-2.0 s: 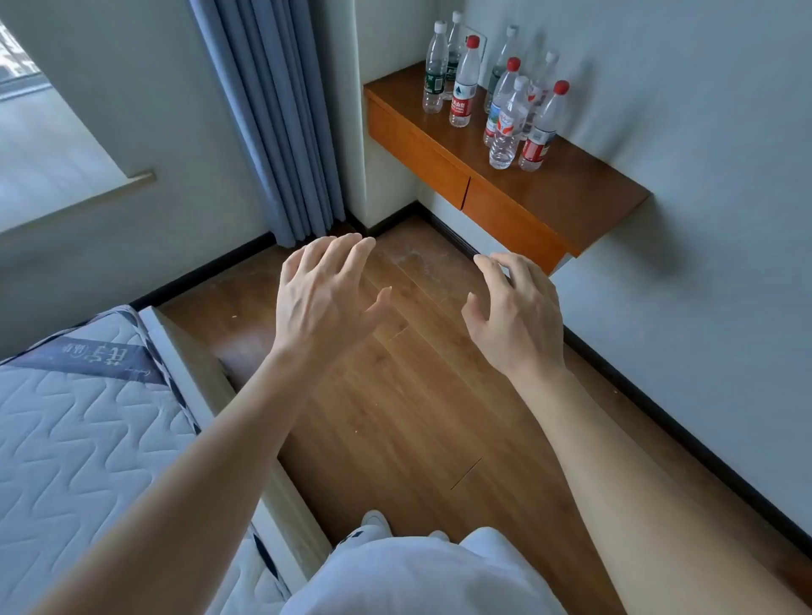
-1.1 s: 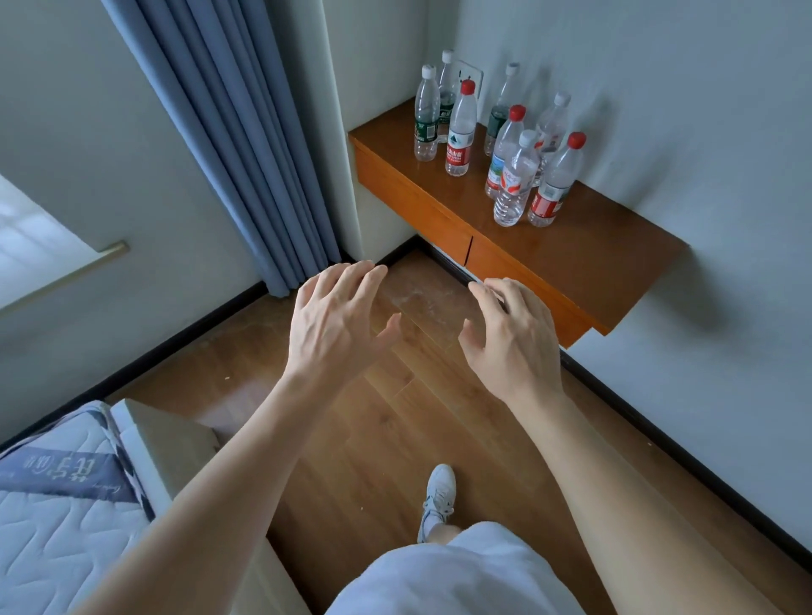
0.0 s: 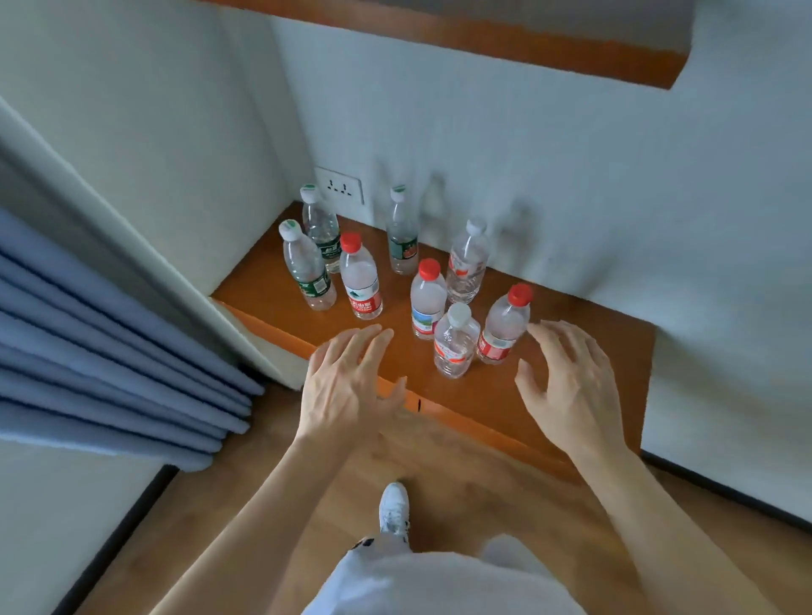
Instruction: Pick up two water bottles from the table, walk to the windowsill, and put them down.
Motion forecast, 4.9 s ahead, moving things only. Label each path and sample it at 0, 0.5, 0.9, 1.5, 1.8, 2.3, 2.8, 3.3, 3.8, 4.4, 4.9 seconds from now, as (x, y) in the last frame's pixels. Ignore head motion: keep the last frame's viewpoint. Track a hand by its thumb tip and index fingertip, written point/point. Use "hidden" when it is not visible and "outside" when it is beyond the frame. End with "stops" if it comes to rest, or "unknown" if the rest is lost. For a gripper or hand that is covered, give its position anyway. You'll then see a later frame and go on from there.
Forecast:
white-capped bottle with red and white label: (455, 342) (455, 342) (456, 339) (467, 328) (498, 294) (481, 254) (303, 336) outside outside outside outside
red-capped bottle with red and white label: (504, 325) (504, 325) (507, 324) (519, 318) (563, 295) (580, 258) (418, 286) (166, 511) outside outside outside
left hand: (402, 376)/(383, 334) (449, 362)/(425, 316) (482, 358)/(441, 325) (498, 340)/(462, 313) (538, 300)/(491, 272) (524, 257)/(481, 230) (349, 320)/(301, 314) outside outside outside unknown
right hand: (522, 361)/(535, 333) (532, 348)/(560, 323) (488, 335)/(523, 306) (493, 329)/(522, 302) (527, 303)/(567, 278) (539, 268)/(583, 237) (382, 317)/(404, 256) (140, 590)/(143, 512) outside outside outside

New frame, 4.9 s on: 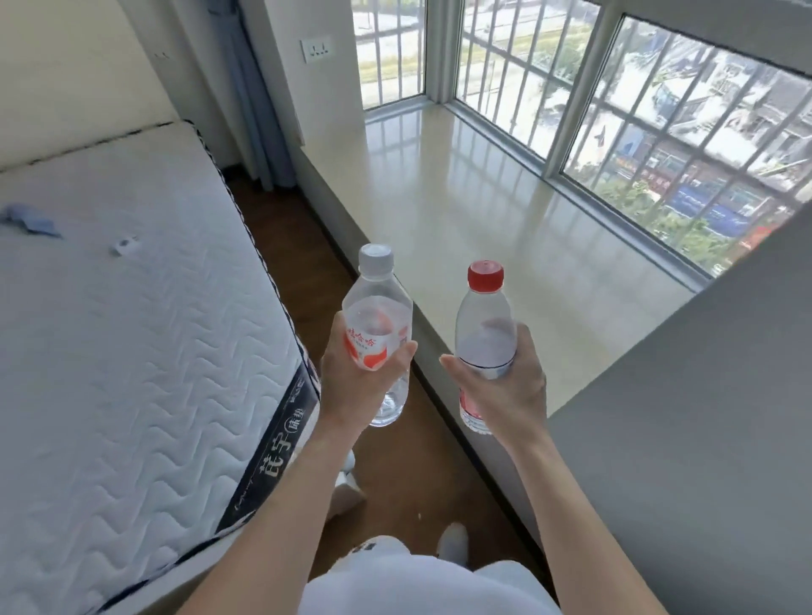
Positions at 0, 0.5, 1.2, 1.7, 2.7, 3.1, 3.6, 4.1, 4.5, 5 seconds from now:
white-capped bottle with red and white label: (377, 332) (359, 248) (230, 101) (197, 67) outside outside outside (368, 63) (384, 84) (387, 90)
red-capped bottle with red and white label: (485, 345) (442, 241) (289, 93) (250, 59) outside outside outside (387, 78) (399, 103) (405, 113)
left hand: (411, 345)/(364, 306) (386, 276)/(334, 252) (264, 138)/(232, 128) (226, 99)/(199, 95) (257, 21)/(243, 14) (289, 9)/(287, 4) (342, 45)/(345, 35) (373, 103)/(376, 104) (391, 121)/(395, 115) (393, 127)/(397, 120)
right hand: (442, 358)/(485, 330) (409, 281)/(437, 258) (291, 147)/(311, 130) (256, 109)/(272, 97) (268, 25)/(282, 23) (299, 9)/(314, 7) (351, 42)/(369, 42) (384, 118)/(397, 112) (398, 129)/(414, 135) (402, 137)/(418, 143)

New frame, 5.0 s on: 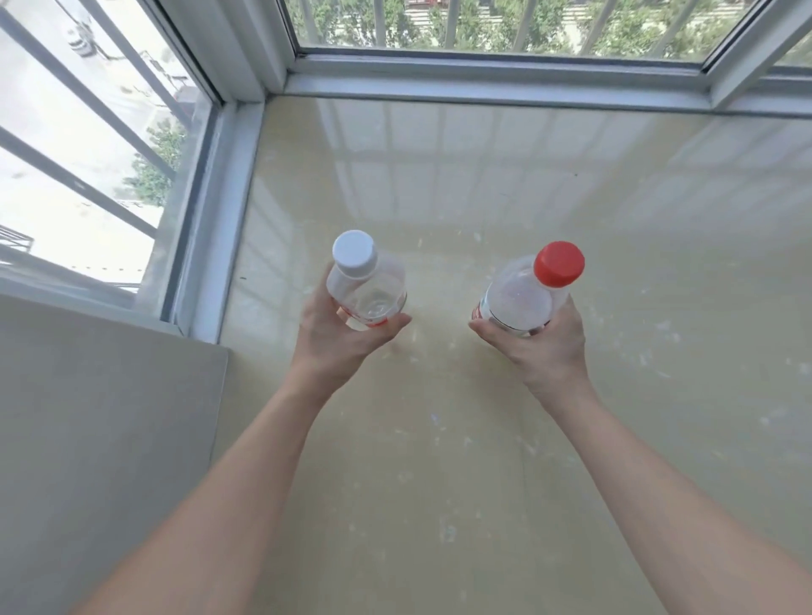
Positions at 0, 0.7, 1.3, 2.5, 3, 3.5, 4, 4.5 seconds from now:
white-capped bottle with red and white label: (368, 284) (368, 311) (368, 311) (368, 311) (368, 311) hidden hidden hidden
red-capped bottle with red and white label: (523, 294) (540, 298) (540, 298) (540, 298) (540, 298) hidden hidden hidden
left hand: (408, 322)/(374, 278) (365, 359)/(334, 278) (324, 221)/outside unknown
right hand: (471, 321)/(507, 289) (505, 368)/(536, 308) outside unknown

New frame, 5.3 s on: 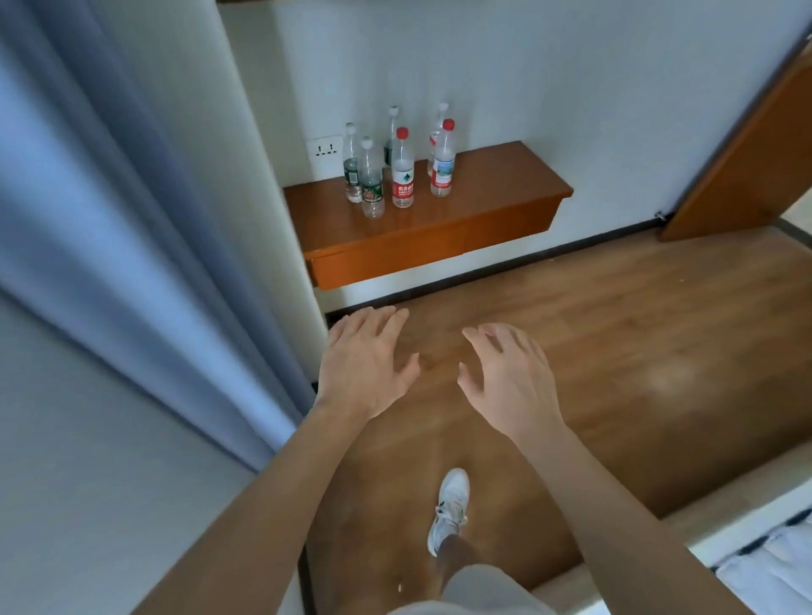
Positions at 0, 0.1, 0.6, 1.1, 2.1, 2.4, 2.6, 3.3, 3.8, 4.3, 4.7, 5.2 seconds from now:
white-capped bottle with green label: (370, 180) (370, 180) (370, 180) (370, 180) (369, 177) (369, 180) (367, 174) (349, 97) (324, 103) (362, 195) (461, 306) outside
red-capped bottle with red and white label: (402, 170) (402, 170) (402, 170) (402, 170) (402, 167) (400, 169) (401, 159) (387, 86) (350, 87) (337, 172) (379, 284) (378, 574)
left hand: (419, 350)/(403, 306) (432, 312)/(415, 276) (443, 211)/(426, 186) (400, 193)/(381, 176) (387, 173)/(354, 174) (387, 175)/(359, 176) (384, 165)/(354, 169) (367, 90)/(346, 82) (344, 85)/(321, 98) (367, 167)/(356, 189) (444, 270)/(453, 304) (516, 598)/outside
right hand: (468, 370)/(474, 339) (474, 331)/(480, 303) (485, 218)/(488, 197) (444, 184)/(445, 168) (391, 178)/(404, 159) (389, 178)/(400, 165) (390, 167)/(400, 150) (372, 91)/(385, 74) (341, 97)/(342, 76) (352, 181)/(337, 166) (419, 285)/(374, 281) (452, 581)/(374, 590)

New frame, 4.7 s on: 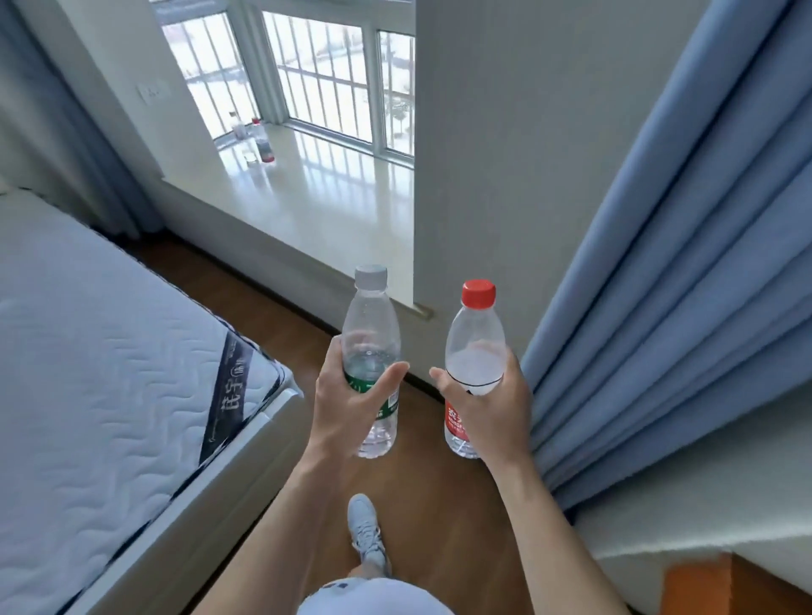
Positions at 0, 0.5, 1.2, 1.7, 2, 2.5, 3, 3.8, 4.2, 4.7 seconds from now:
white-capped bottle with green label: (372, 360) (238, 225) (204, 168) (187, 124) (162, 128) (70, 103) (36, 90) (91, 55) (153, 61) (195, 102)
red-capped bottle with red and white label: (473, 368) (325, 229) (266, 166) (235, 128) (208, 127) (124, 100) (88, 91) (129, 57) (176, 56) (206, 92)
left hand: (406, 367)/(377, 347) (272, 238)/(249, 228) (226, 176)/(207, 179) (205, 134)/(184, 138) (181, 137)/(161, 141) (91, 111)/(73, 116) (57, 96)/(43, 103) (107, 61)/(100, 63) (158, 62)/(163, 66) (195, 107)/(200, 99)
right hand: (431, 375)/(470, 348) (303, 247)/(334, 231) (251, 186)/(274, 176) (223, 148)/(239, 141) (198, 146)/(211, 139) (116, 117)/(130, 110) (78, 104)/(94, 100) (124, 72)/(137, 67) (174, 70)/(192, 74) (206, 107)/(221, 107)

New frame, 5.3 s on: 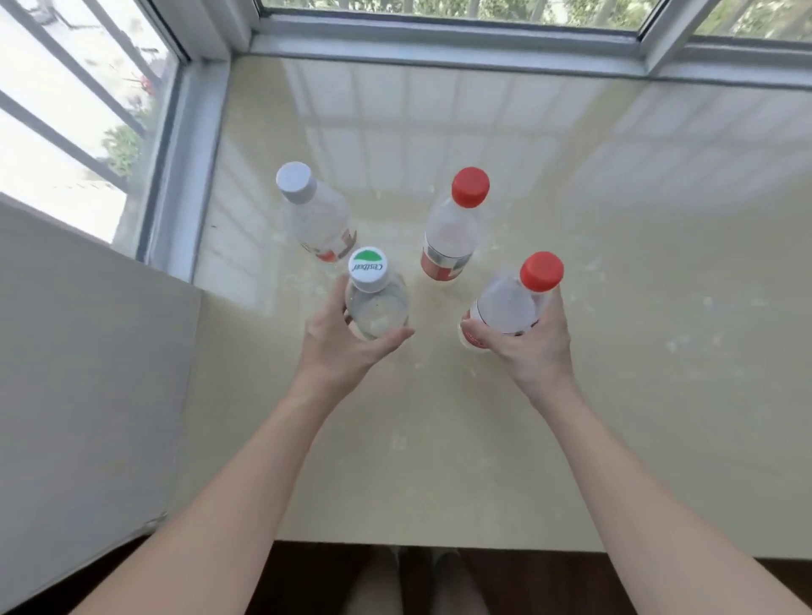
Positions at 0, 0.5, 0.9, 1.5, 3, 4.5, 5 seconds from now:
white-capped bottle with green label: (376, 298) (372, 305) (372, 304) (377, 329) hidden hidden hidden
red-capped bottle with red and white label: (509, 304) (504, 307) (499, 304) (569, 332) (569, 332) hidden hidden
left hand: (411, 335)/(378, 285) (406, 343)/(372, 298) (405, 349)/(361, 290) (294, 356)/(249, 253) unknown
right hand: (463, 326)/(508, 289) (458, 335)/(494, 301) (456, 345)/(490, 304) (575, 334)/(615, 201) unknown

